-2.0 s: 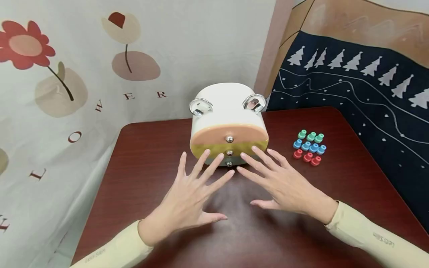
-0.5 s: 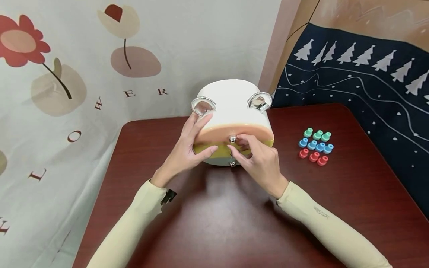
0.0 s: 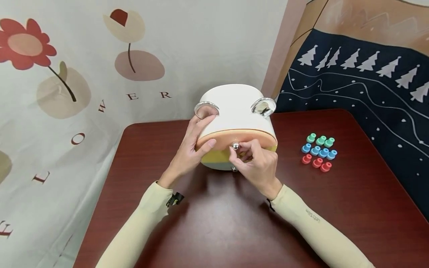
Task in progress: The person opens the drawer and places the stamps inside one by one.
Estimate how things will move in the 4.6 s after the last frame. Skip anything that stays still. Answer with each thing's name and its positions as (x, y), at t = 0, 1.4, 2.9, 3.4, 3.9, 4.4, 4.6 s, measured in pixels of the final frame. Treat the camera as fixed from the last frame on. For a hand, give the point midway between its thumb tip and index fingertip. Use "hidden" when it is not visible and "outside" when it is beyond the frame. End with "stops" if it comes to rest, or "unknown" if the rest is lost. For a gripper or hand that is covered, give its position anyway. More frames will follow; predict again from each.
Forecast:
peach drawer with silver knob: (237, 139) (240, 166) stops
left hand: (210, 129) (211, 137) stops
right hand: (232, 148) (238, 182) (294, 157) (302, 156) (302, 158) (299, 162) (299, 165)

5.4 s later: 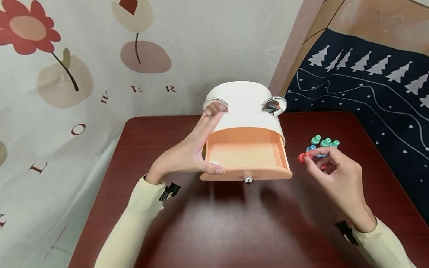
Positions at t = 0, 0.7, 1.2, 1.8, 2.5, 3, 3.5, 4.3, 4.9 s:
red stamp: (303, 158) (279, 148) (256, 148) (237, 149) (228, 153) stops
right hand: (303, 158) (279, 149) (254, 150) (233, 152) (224, 154) (230, 149) (246, 148) (288, 142) (304, 148)

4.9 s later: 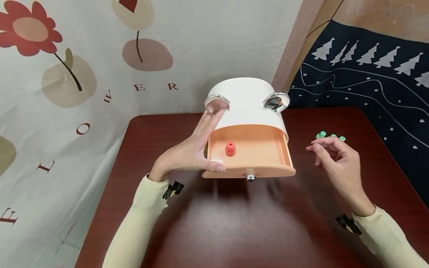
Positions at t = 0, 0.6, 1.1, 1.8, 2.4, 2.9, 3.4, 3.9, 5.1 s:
red stamp: hidden hidden (328, 161) (325, 162) (323, 164) (325, 159) (320, 151) (313, 144) (275, 142)
right hand: (308, 144) (317, 153) (320, 158) (325, 160) (321, 163) (326, 159) (322, 151) (315, 143) (276, 142)

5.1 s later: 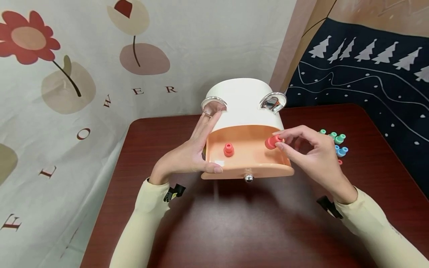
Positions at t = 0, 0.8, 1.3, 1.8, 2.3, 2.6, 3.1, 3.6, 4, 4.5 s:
red stamp: (272, 142) (252, 147) (248, 149) stops
right hand: (273, 142) (248, 147) (243, 149) (242, 150) (251, 145) (264, 136) (287, 130) (302, 135) (309, 142) (314, 147)

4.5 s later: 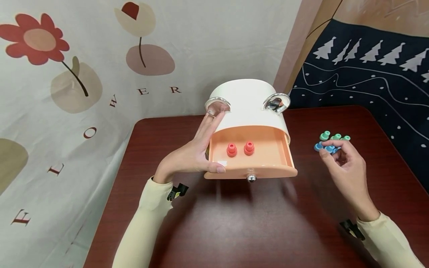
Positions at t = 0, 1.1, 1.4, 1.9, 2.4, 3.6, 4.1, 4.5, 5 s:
red stamp: (342, 165) (342, 165) (342, 165) (342, 165) (342, 165) (339, 167) (338, 171) (338, 172) (334, 173)
right hand: (317, 148) (328, 157) (331, 158) (334, 162) (336, 164) (336, 166) (336, 169) (335, 172) (329, 171)

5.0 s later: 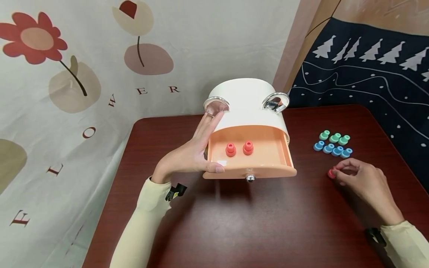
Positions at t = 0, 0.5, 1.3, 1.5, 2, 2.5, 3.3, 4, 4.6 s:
red stamp: (332, 173) (329, 167) (315, 154) (312, 152) (302, 145) (286, 139) (264, 144) stops
right hand: (329, 170) (328, 164) (316, 150) (313, 147) (305, 139) (288, 136) (264, 142) (277, 142) (255, 182)

